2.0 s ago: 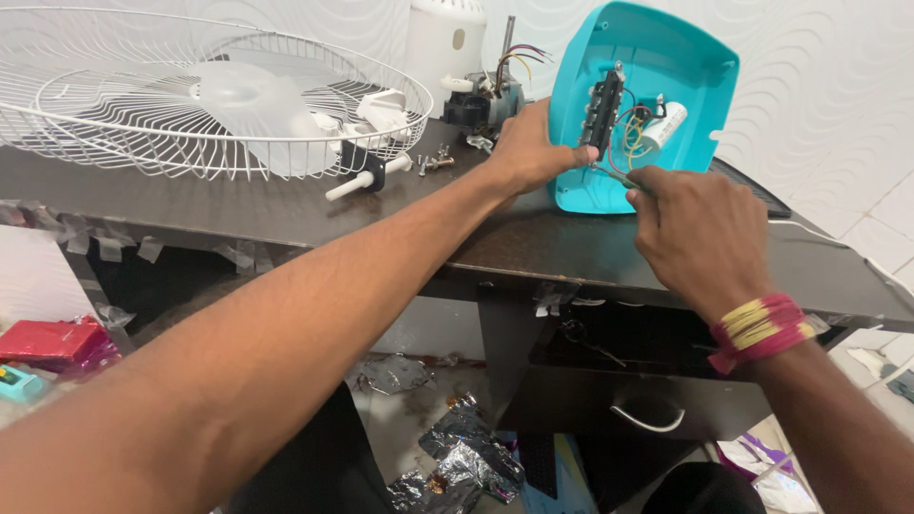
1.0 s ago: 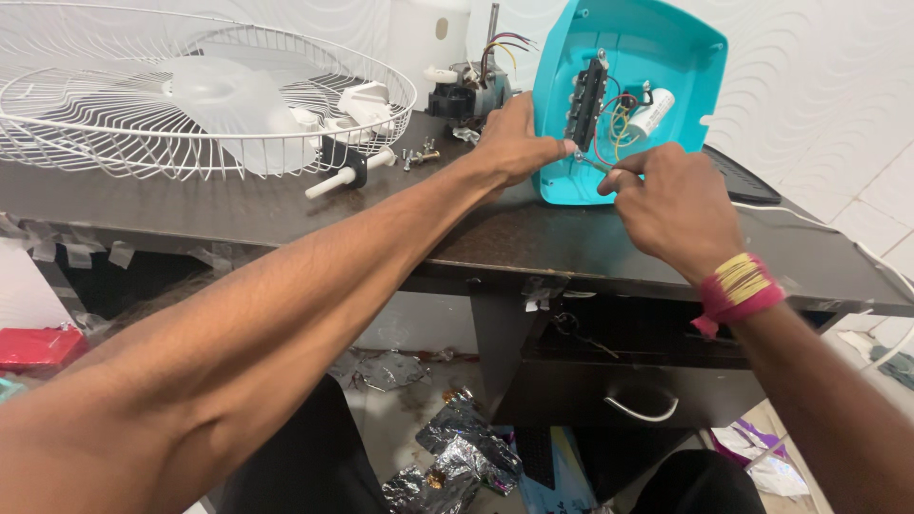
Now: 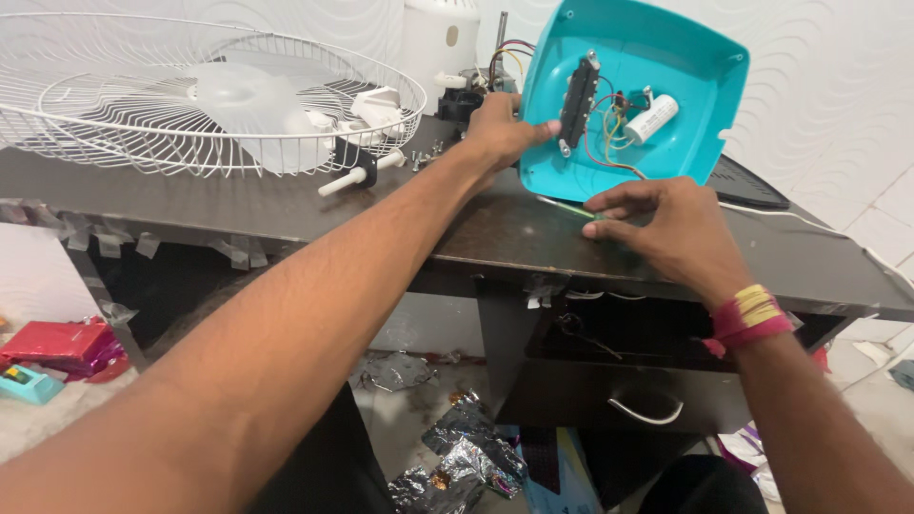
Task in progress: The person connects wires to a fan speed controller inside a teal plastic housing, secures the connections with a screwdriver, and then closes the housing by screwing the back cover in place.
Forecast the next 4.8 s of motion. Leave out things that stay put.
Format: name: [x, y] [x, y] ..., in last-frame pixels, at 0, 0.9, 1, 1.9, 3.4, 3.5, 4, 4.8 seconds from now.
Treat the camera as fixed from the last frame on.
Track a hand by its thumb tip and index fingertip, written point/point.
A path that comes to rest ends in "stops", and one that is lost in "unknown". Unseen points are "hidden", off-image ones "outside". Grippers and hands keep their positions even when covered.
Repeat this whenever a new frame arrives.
teal plastic fan base housing: [634, 100] [631, 102] [632, 100] [632, 102] [627, 105] [626, 104] [617, 114] [617, 114]
black vented back cover: [745, 184] [745, 184] [745, 184] [745, 184] [745, 184] [745, 184] [745, 184] [716, 173]
white power cord: [785, 214] [706, 202] [707, 198] [773, 117] [717, 137] [716, 142] [733, 161] [729, 181]
left hand: [556, 127]/[543, 118] [530, 116]/[516, 103] [533, 117]/[521, 105] [556, 118]/[521, 102] [531, 72]/[526, 105] [534, 72]/[526, 103] [518, 46]/[494, 63] [613, 185]/[612, 167]
right hand: [588, 231]/[595, 207] [723, 208]/[709, 179] [706, 205]/[695, 173] [782, 120]/[789, 109] [729, 144]/[734, 131] [731, 147]/[737, 136] [756, 157]/[765, 158] [718, 195]/[727, 187]

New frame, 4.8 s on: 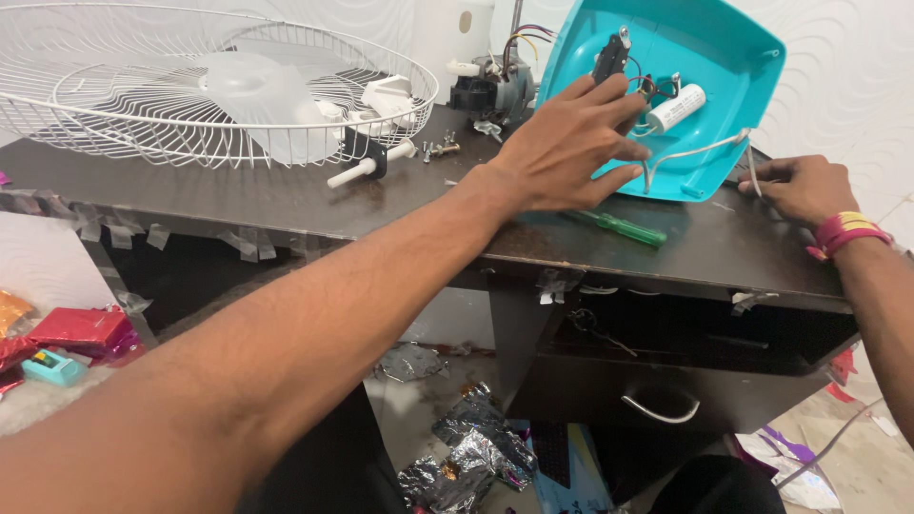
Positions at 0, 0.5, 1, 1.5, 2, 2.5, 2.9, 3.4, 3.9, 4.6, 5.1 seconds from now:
teal plastic fan base housing: [663, 97] [663, 97] [663, 97] [663, 97] [663, 97] [578, 25] [569, 17] [569, 19] [554, 34] [567, 25] [573, 18]
black vented back cover: [751, 164] [763, 159] [800, 144] [866, 74] [757, 90] [689, 102] [672, 101] [669, 102] [656, 99] [666, 99] [671, 93]
left hand: [635, 177]/[634, 158] [609, 192]/[568, 173] [618, 139]/[617, 103] [600, 81]/[592, 45] [622, 81]/[602, 54] [584, 66]/[572, 60] [562, 63]/[544, 55] [566, 59]/[544, 50] [550, 60]/[526, 56] [562, 64]/[536, 65] [559, 54]/[536, 48]
right hand: [743, 189]/[753, 181] [791, 166]/[792, 171] [834, 149]/[863, 138] outside/[890, 127] [855, 97]/[826, 104] [782, 97]/[811, 69] [762, 97]/[788, 50] [763, 90]/[786, 58] [755, 85]/[774, 63] [761, 83]/[783, 58] [761, 81]/[790, 48]

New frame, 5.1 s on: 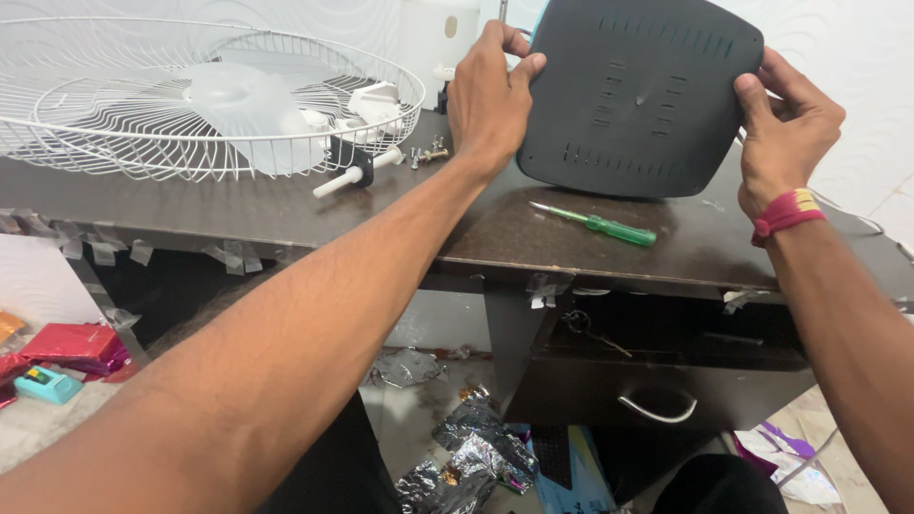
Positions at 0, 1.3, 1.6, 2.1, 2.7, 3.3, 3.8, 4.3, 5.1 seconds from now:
white power cord: [843, 214] [843, 214] [843, 214] [843, 214] [843, 214] [843, 214] [746, 169] [884, 236] [884, 236]
left hand: [537, 58]/[513, 52] [528, 43]/[516, 51] [520, 48]/[514, 62] [511, 42]/[518, 83] [530, 38]/[538, 79] [551, 55]/[547, 85] [549, 59]/[537, 95] [568, 102]/[554, 95] [559, 106]/[550, 96]
right hand: [737, 79]/[764, 46] [702, 127]/[721, 73] [708, 136]/[728, 74] [718, 146]/[721, 78] [760, 101]/[736, 116] [795, 83]/[722, 100] [729, 124]/[724, 113] [761, 110]/[747, 117] [689, 197]/[685, 170]

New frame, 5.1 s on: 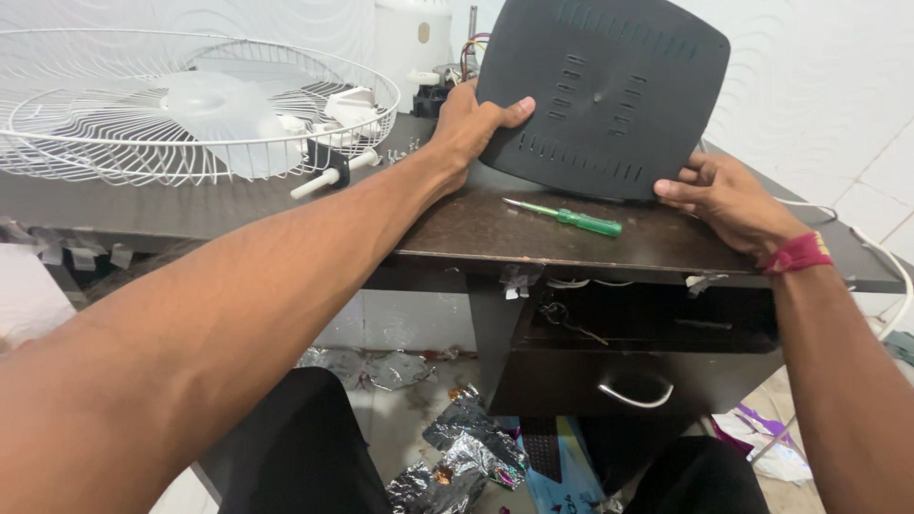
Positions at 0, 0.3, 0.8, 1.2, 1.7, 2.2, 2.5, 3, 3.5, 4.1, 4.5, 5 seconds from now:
teal plastic fan base housing: hidden hidden hidden [508, 51] [504, 56] [507, 51] [505, 47] [506, 42] [512, 60] [525, 37] [523, 40] [521, 45]
black vented back cover: [600, 97] [603, 96] [608, 93] [613, 98] [609, 103] [611, 100] [611, 96] [610, 92] [602, 98] [623, 85] [619, 85] [629, 84]
small silver screw: hidden hidden hidden hidden hidden hidden hidden hidden hidden hidden [378, 164] [418, 68]
left hand: [528, 107]/[520, 98] [527, 100]/[522, 103] [513, 81]/[512, 116] [526, 84]/[509, 122] [520, 89]/[498, 78] [523, 87]/[500, 81] [521, 87]/[499, 81] [519, 85]/[504, 83] [538, 94]/[507, 98] [525, 126]/[514, 108] [538, 114]/[522, 103] [537, 103]/[525, 81]
right hand: [659, 190]/[655, 165] [657, 192]/[650, 165] [671, 184]/[658, 163] [721, 164]/[721, 147] [767, 313]/[756, 306] [596, 296]/[607, 278] [631, 334]/[627, 311] [615, 230]/[606, 206] [593, 98]/[584, 96] [386, 153]/[379, 138] [388, 158]/[383, 152] [433, 60]/[445, 54]

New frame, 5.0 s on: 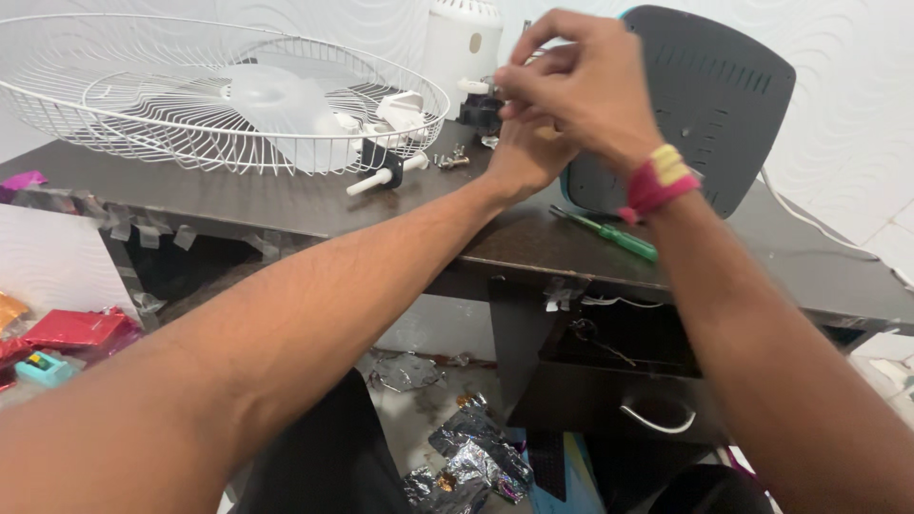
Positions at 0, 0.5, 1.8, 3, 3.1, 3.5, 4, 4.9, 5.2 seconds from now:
teal plastic fan base housing: [586, 64] [587, 71] [591, 73] [594, 80] [594, 81] [589, 82] [589, 77] [589, 82] [592, 85]
black vented back cover: [693, 114] [664, 127] [645, 137] [649, 143] [649, 143] [644, 147] [640, 148] [687, 126] [688, 131]
small silver screw: [493, 81] [655, 28] hidden hidden hidden hidden hidden [634, 39] [634, 39]
left hand: [596, 124]/[586, 101] [610, 115]/[568, 98] [610, 113]/[573, 90] [619, 115]/[579, 95] [618, 116]/[578, 94] [612, 115]/[573, 98] [615, 114]/[574, 99] [611, 113]/[574, 92] [628, 134]/[587, 91]
right hand: [510, 75]/[522, 70] [663, 30]/[669, 23] [638, 32]/[649, 35] [638, 25]/[655, 48] [642, 32]/[661, 51] [640, 47]/[642, 41] [644, 50]/[651, 45] [610, 230]/[620, 218] [608, 234]/[603, 224]

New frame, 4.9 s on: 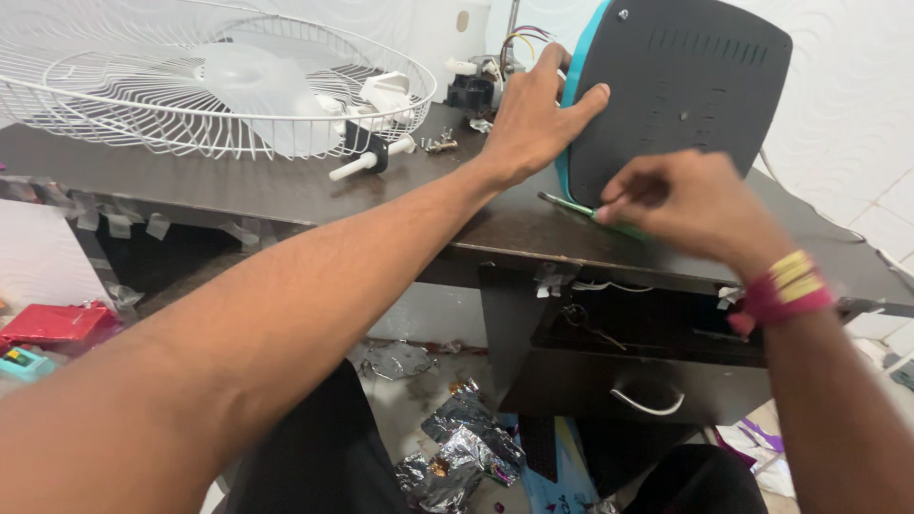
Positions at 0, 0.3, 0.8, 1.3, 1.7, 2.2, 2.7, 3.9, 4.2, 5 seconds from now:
green screwdriver: [593, 214] [587, 217] [752, 137] [704, 126] [694, 40] [690, 31] [687, 20] [686, 7] [684, 5] [644, 6]
left hand: [603, 92]/[565, 71] [621, 114]/[578, 70] [612, 122]/[572, 77] [620, 133]/[576, 89] [614, 133]/[568, 96] stops
right hand: [603, 214]/[613, 202] [601, 219]/[596, 209] [768, 148]/[734, 159] [724, 128]/[699, 131] [728, 44]/[708, 38] [713, 35]/[705, 40] [713, 25]/[713, 21] [731, 26]/[750, 18] [737, 19]/[753, 31] [744, 20]/[758, 43]

